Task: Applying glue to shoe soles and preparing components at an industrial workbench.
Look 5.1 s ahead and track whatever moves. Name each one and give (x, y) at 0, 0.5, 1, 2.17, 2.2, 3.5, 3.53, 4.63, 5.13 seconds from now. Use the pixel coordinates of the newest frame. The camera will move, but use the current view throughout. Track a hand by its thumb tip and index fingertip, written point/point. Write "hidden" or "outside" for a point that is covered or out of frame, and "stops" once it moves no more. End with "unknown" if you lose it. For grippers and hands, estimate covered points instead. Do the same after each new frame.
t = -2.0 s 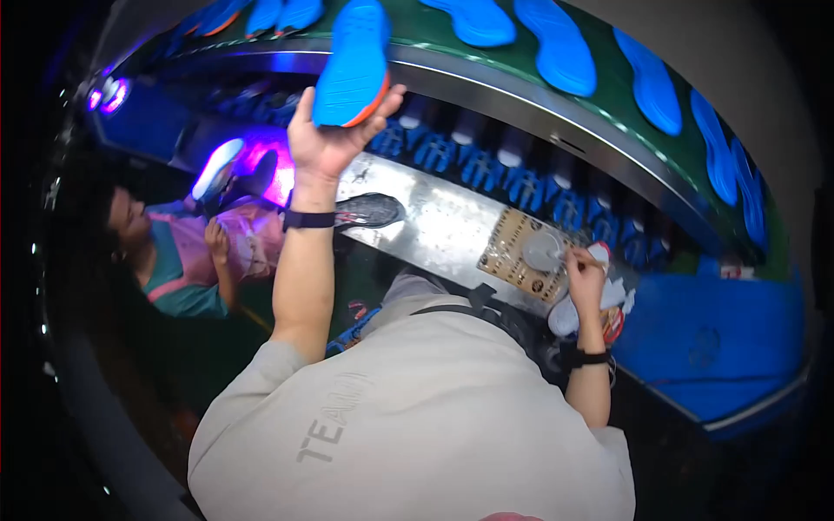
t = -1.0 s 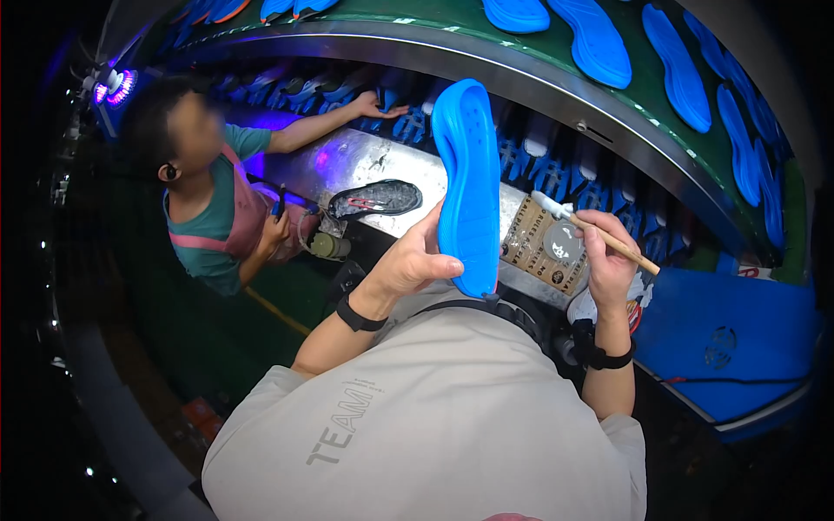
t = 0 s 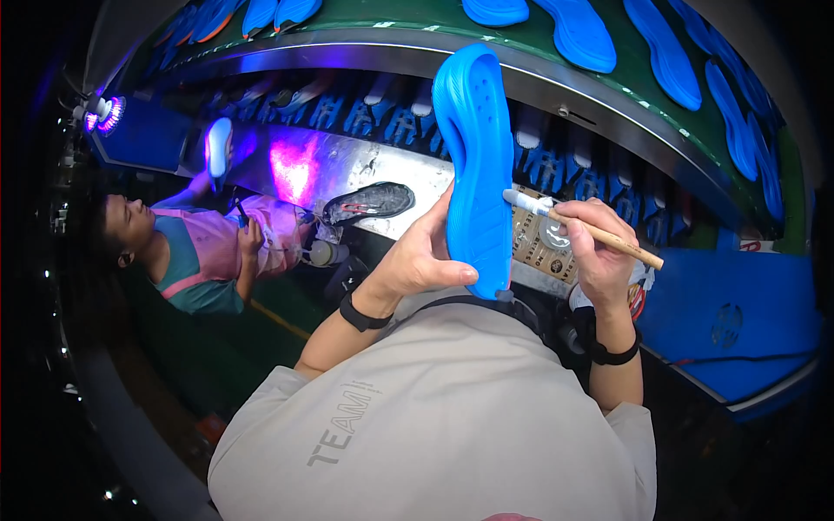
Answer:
wooden-handled glue brush: (584, 229) (576, 273) (598, 254) (574, 229) (573, 229) (528, 224) (527, 221) (508, 256) (585, 234)
blue shoe sole: (478, 169) (459, 154) (446, 137) hidden hidden hidden hidden hidden hidden
blue shoe sole: (297, 10) (297, 10) (297, 10) (255, 21) (251, 26) (429, 222) (429, 222) (416, 196) (380, 21)
left hand: (475, 274)/(489, 186) (466, 270)/(473, 176) (418, 210)/(470, 160) (218, 69)/(211, 75) (209, 78)/(204, 81) (398, 238)/(432, 195) (398, 238)/(433, 197) (387, 207)/(416, 165) outside
right hand: (567, 226)/(560, 216) (556, 269)/(549, 260) (579, 256)/(571, 245) (564, 227)/(565, 228) (562, 227)/(562, 229) (510, 218)/(504, 209) (513, 214)/(506, 204) (487, 257)/(480, 249) (579, 227)/(572, 217)

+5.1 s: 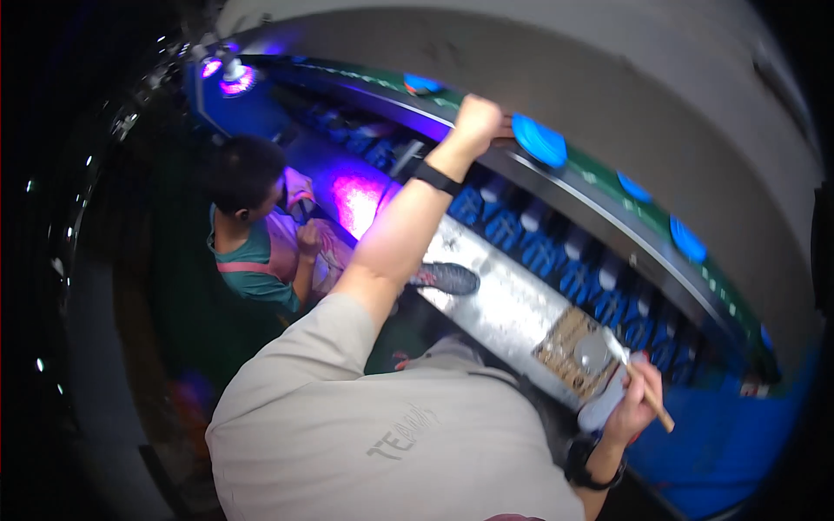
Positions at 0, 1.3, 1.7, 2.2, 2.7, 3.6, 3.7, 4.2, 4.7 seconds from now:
wooden-handled glue brush: (640, 382) (634, 364) (632, 371) (617, 355) (612, 352) (617, 347) (614, 355) (614, 365) (613, 375)
blue shoe sole: (537, 138) (524, 104) (524, 104) (524, 104) (524, 104) hidden hidden hidden hidden
blue shoe sole: hidden (465, 92) (471, 108) (481, 158) (513, 183) (556, 314) (556, 316) (569, 302) (567, 292)
left hand: (507, 95)/(521, 96) (463, 103)/(441, 110) (456, 129)/(460, 134) (443, 162)/(493, 162) (502, 216)/(526, 182) (532, 360)/(555, 309) (533, 359)/(557, 309) (541, 340)/(562, 317) (541, 346)/(563, 296)
right hand: (638, 376)/(635, 366) (631, 357)/(625, 354) (625, 362)/(622, 360) (610, 350)/(609, 350) (604, 348)/(602, 348) (610, 342)/(609, 329) (606, 349)/(605, 337) (605, 357)/(606, 348) (600, 368)/(601, 359)

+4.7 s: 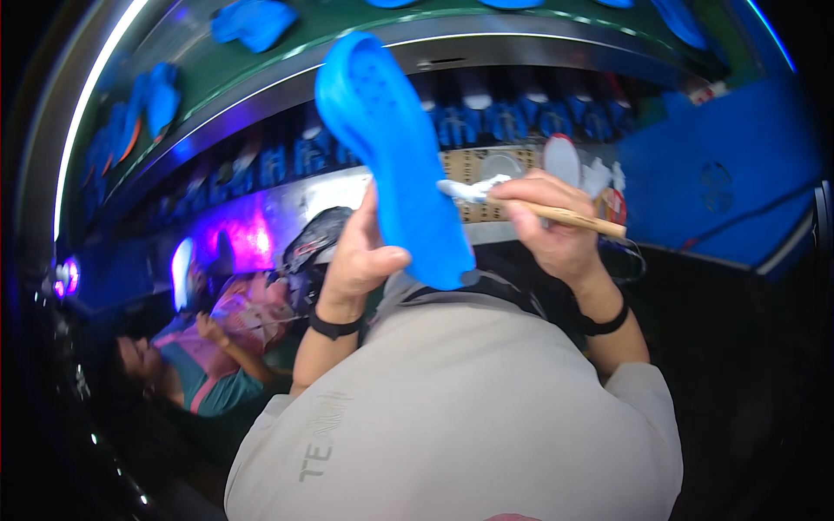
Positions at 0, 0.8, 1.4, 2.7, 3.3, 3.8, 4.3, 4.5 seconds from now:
wooden-handled glue brush: (534, 208) (496, 246) (512, 196) (536, 165) (535, 155) (508, 149) (453, 173) (454, 166)
blue shoe sole: (397, 162) (341, 173) (219, 43) hidden hidden hidden hidden hidden
blue shoe sole: (162, 99) (162, 99) (162, 99) (148, 111) (283, 213) (365, 242) stops
left hand: (403, 253)/(404, 168) (363, 275)/(347, 179) (128, 94)/(160, 44) (150, 132)/(147, 139) (202, 207)/(186, 192) (348, 271)/(369, 223) (347, 262)/(366, 211) (347, 260)/(368, 211)
right hand: (509, 213)/(500, 203) (481, 244)/(467, 237) (505, 196)/(496, 192) (527, 165)/(526, 164) (529, 154)/(527, 154) (502, 148)/(489, 141) (435, 177)/(423, 170) (438, 171)/(427, 168)

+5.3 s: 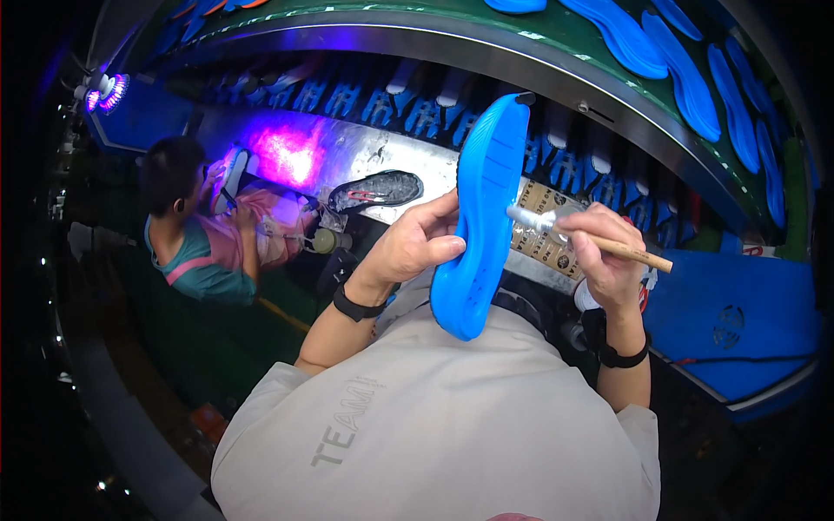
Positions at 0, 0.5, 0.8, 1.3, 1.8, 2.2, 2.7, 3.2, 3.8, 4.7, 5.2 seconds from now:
wooden-handled glue brush: (590, 240) (562, 257) (594, 230) (622, 226) (607, 226) (583, 227) (596, 234) (579, 203) (562, 212) (576, 245) (569, 241)
blue shoe sole: (483, 216) (458, 204) (429, 146) hidden hidden hidden hidden hidden hidden hidden hidden
blue shoe sole: hidden hidden hidden hidden hidden (306, 1) (332, 51) (442, 161) (471, 177) (458, 143) (448, 132)
left hand: (463, 244)/(484, 195) (442, 225)/(461, 177) (415, 159)/(434, 121) outside (287, 7)/(282, 0) (300, 22)/(301, 29) (299, 74)/(364, 50) (428, 203)/(458, 163) (455, 219)/(481, 178) (449, 212)/(471, 154) (449, 216)/(465, 146)
right hand: (572, 238)/(564, 228) (542, 256)/(537, 247) (584, 228)/(575, 214) (619, 222)/(613, 213) (596, 220)/(592, 218) (575, 226)/(574, 226) (588, 227)/(586, 227) (565, 197)/(556, 185) (546, 205)/(542, 196) (555, 241)/(547, 233) (550, 238)/(542, 226)

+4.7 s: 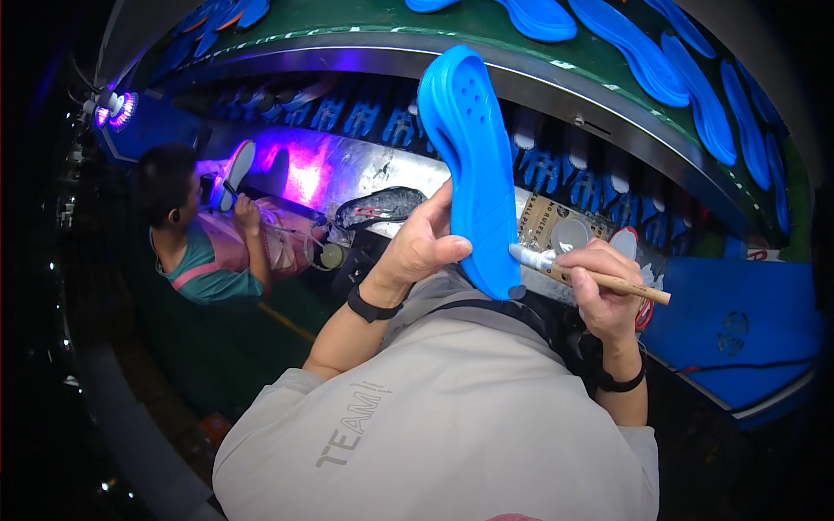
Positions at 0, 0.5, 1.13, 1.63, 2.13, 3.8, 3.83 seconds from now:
wooden-handled glue brush: (590, 275) (584, 271) (611, 251) (568, 213) (555, 202) (592, 241) (590, 240)
blue shoe sole: (476, 172) (465, 160) (383, 51) hidden hidden hidden hidden
blue shoe sole: hidden hidden hidden hidden (265, 25) (462, 212) (462, 212)
left hand: (467, 245)/(487, 180) (466, 249)/(482, 173) (337, 42)/(407, 34) (276, 5)/(272, 10) (267, 29)/(263, 33) (445, 234)/(460, 196) (446, 234)/(462, 196)
right hand: (570, 271)/(562, 263) (566, 267)/(558, 256) (598, 242)/(590, 235) (574, 208)/(572, 202) (579, 201)/(571, 191) (586, 234)/(584, 233) (584, 234)/(583, 234)

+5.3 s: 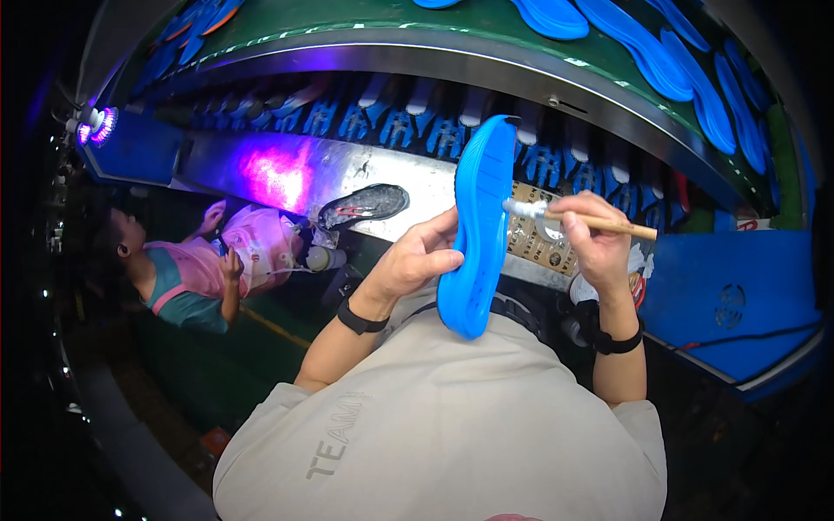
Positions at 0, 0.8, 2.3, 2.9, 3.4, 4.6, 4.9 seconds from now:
wooden-handled glue brush: (581, 220) (584, 227) (591, 252) (575, 216) hidden (592, 229) (580, 219)
blue shoe sole: (478, 227) (480, 214) outside stops
blue shoe sole: hidden hidden hidden hidden hidden (293, 67) (401, 184)
left hand: (462, 261)/(484, 208) (465, 249)/(482, 195) (277, 16)/(287, 12) (314, 13)/(307, 11) (251, 39)/(248, 42) (305, 102)/(313, 89) (386, 207)/(404, 193)
right hand: (566, 215)/(556, 210) (567, 230)/(557, 223) (594, 256)/(582, 245) (587, 206)/(581, 204) (555, 181)/(554, 182) (572, 217)/(566, 220) (563, 214)/(563, 214)

